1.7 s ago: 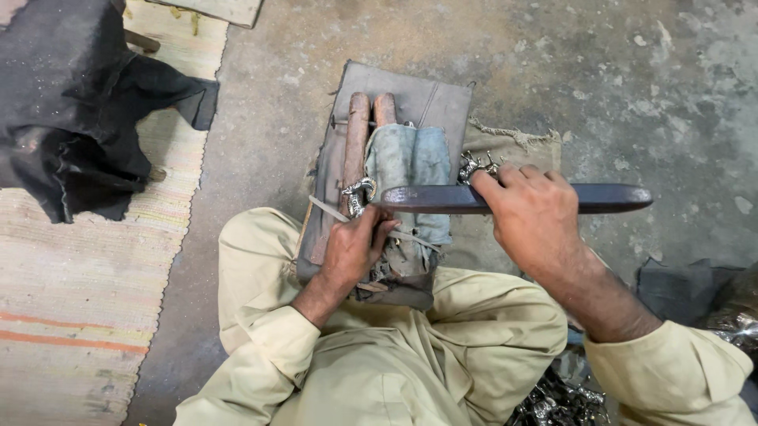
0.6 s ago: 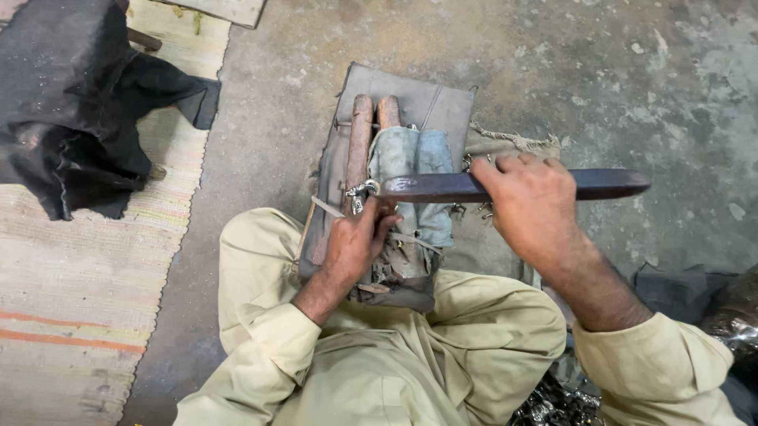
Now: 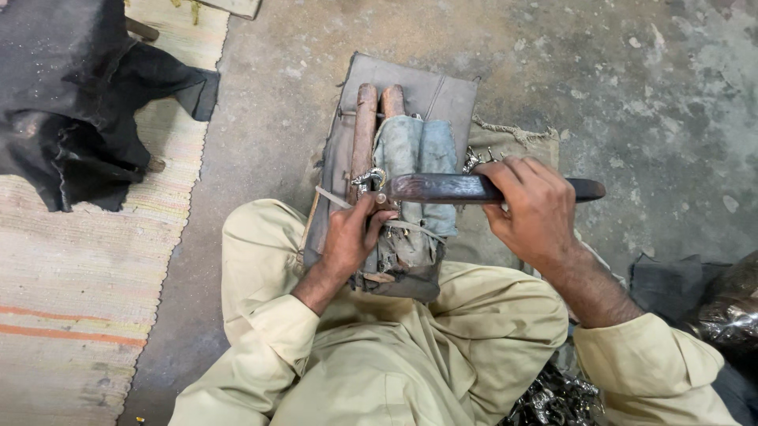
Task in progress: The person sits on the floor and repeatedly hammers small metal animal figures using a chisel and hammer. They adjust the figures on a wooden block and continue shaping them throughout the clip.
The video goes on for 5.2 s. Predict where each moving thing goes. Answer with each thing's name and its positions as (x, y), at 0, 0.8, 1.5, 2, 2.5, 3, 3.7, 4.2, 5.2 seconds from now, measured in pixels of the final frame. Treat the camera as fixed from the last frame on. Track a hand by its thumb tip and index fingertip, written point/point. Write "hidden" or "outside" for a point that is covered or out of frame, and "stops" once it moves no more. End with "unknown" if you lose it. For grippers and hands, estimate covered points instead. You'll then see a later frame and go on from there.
long dark wooden mallet stick: (497, 189) (513, 193) (511, 199) (527, 207) (526, 208) (521, 207) (512, 203) (499, 192) (495, 197)
small wooden-handled chisel: (381, 201) (383, 227) (396, 206) (392, 210) (394, 204) (392, 205) (394, 205) (396, 200) (387, 195)
left hand: (388, 212)/(381, 203) (388, 219)/(384, 206) (388, 211)/(390, 196) (383, 212)/(391, 196) (378, 211)/(391, 191) (381, 211)/(391, 196) (377, 213)/(389, 197) (374, 213)/(389, 194) (379, 208)/(382, 189)
right hand: (487, 199)/(483, 172) (490, 190)/(474, 176) (506, 204)/(493, 184) (509, 208)/(494, 185) (512, 210)/(501, 183) (507, 216)/(497, 184) (507, 212)/(497, 182) (504, 210)/(502, 183) (488, 203)/(487, 176)

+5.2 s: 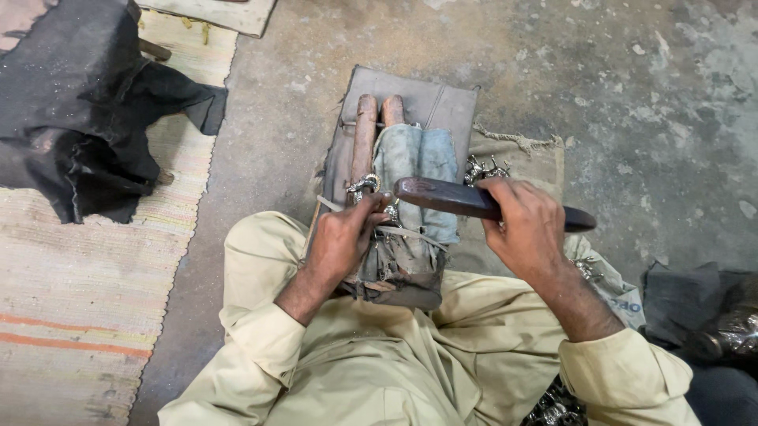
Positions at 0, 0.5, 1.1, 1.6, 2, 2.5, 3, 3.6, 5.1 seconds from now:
long dark wooden mallet stick: (495, 205) (499, 200) (467, 217) (485, 214) (495, 204) (505, 205) (497, 198) (506, 213) (492, 203)
small wooden-handled chisel: (387, 205) (393, 210) (317, 191) (391, 210) (393, 212) (400, 207) (398, 200) (398, 210) (389, 209)
left hand: (379, 217)/(382, 199) (381, 225)/(385, 206) (337, 209)/(326, 191) (390, 222)/(389, 207) (383, 226)/(388, 211) (379, 224)/(396, 201) (374, 224)/(395, 197) (374, 223)/(395, 198) (370, 229)/(384, 202)
right hand: (488, 211)/(486, 184) (496, 214)/(491, 185) (462, 248)/(476, 235) (480, 227)/(492, 205) (494, 211)/(490, 186) (502, 220)/(502, 195) (499, 220)/(501, 193) (497, 220)/(496, 198) (489, 213)/(488, 190)

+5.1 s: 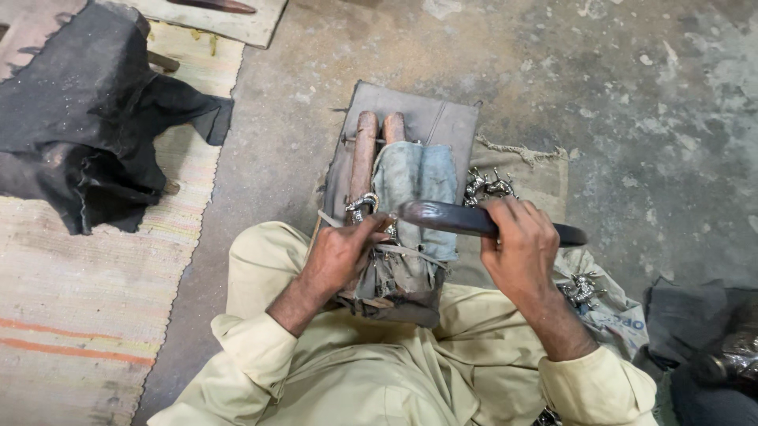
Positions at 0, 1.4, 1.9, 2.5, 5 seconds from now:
long dark wooden mallet stick: (491, 224) (428, 349) stops
small wooden-handled chisel: (390, 224) hidden (296, 180) (285, 249) hidden
small metal animal figure: (365, 213) (369, 224) (376, 229) (371, 228) (580, 411)
thin grey strap: (330, 220) (334, 225) (326, 204) (318, 250) hidden
left hand: (371, 243)/(385, 217) (355, 203)/(357, 196) (308, 160)/(298, 171) (305, 249)/(311, 239) unknown
right hand: (489, 230)/(488, 207) (392, 276)/(405, 258) (382, 279)/(400, 280) (369, 270)/(395, 232) outside/(555, 394)

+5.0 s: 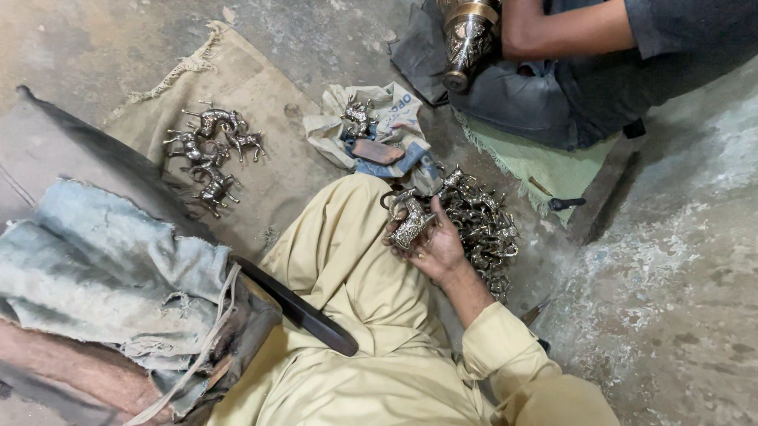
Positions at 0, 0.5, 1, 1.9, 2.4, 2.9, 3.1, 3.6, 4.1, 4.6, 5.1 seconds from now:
small wooden-handled chisel: hidden hidden hidden hidden hidden hidden (82, 403) (80, 415) (161, 389) (120, 335) (220, 309)
small metal animal figure: (409, 220) (478, 210) hidden hidden hidden hidden hidden hidden hidden hidden hidden
small metal animal figure: (214, 189) (214, 189) (214, 189) (198, 189) (210, 195) (216, 162) (175, 228) (149, 282) (149, 282) (149, 282) (145, 298)
thin grey strap: hidden hidden hidden (209, 368) (212, 376) (211, 354) (208, 347) (185, 345) (208, 328) (138, 268) (123, 360)
right hand: (440, 197)/(401, 214) (473, 220)/(488, 195) (494, 247)/(503, 228) (204, 210)/(196, 167) (219, 217)/(211, 187) (206, 172)/(225, 168) (182, 239)/(199, 216) (176, 253)/(182, 238) (252, 290)/(237, 269) (150, 221)/(146, 226) (158, 264)/(184, 267)

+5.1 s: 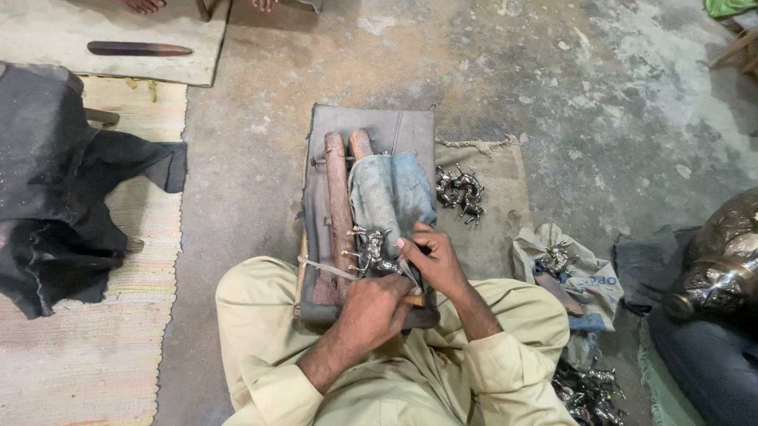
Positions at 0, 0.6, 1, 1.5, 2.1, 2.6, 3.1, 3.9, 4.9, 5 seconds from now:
small wooden-handled chisel: (409, 299) (365, 283) (333, 226) (340, 260) (332, 229) (340, 223) (318, 227) hidden hidden hidden
thin grey strap: (338, 271) (308, 267) (361, 248) (353, 243) (359, 246) (359, 256) (357, 253) (332, 240) stops
left hand: (403, 304)/(407, 292) (359, 289)/(357, 276) (346, 232)/(334, 222) (353, 258)/(346, 235) (343, 234)/(334, 218) (348, 230)/(344, 221) (340, 240)/(324, 224) (324, 227)/(319, 218) (341, 241)/(335, 223) (343, 243)/(337, 223)
right hand: (400, 243)/(404, 256) (413, 244)/(408, 260) (413, 239)/(414, 256) (412, 241)/(412, 256) (408, 241)/(411, 259) (400, 252)/(402, 269) (399, 252)/(399, 265) (415, 253)/(407, 249) stops

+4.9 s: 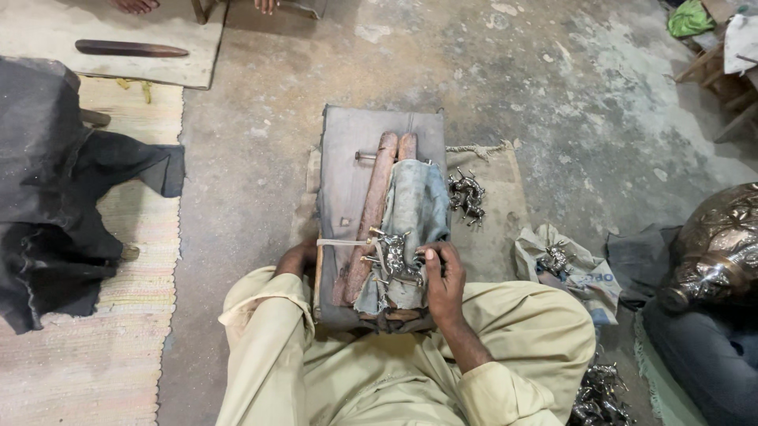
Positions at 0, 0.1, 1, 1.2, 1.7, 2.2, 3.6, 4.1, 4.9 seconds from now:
small wooden-handled chisel: hidden hidden hidden hidden hidden (263, 245) (379, 257) (384, 255) (388, 255)
small metal animal figure: (394, 256) (394, 257) (393, 266) (395, 267) (391, 267) (386, 269) stops
thin grey strap: (343, 243) (344, 243) (343, 258) (344, 257) (338, 258) (343, 244) stops
left hand: (345, 245)/(337, 228) (347, 248)/(339, 228) (312, 231)/(312, 235) (313, 232)/(315, 229) (313, 239)/(313, 227) (274, 249)/(269, 238) (391, 273)/(373, 264) (396, 270)/(379, 257) (399, 273)/(385, 255)
right hand: (430, 251)/(422, 251) (430, 252)/(422, 252) (433, 266)/(424, 267) (432, 266)/(423, 268) (433, 265)/(421, 267) (433, 274)/(437, 277) (462, 219)/(453, 200) (474, 216)/(458, 197) (477, 220)/(466, 202)

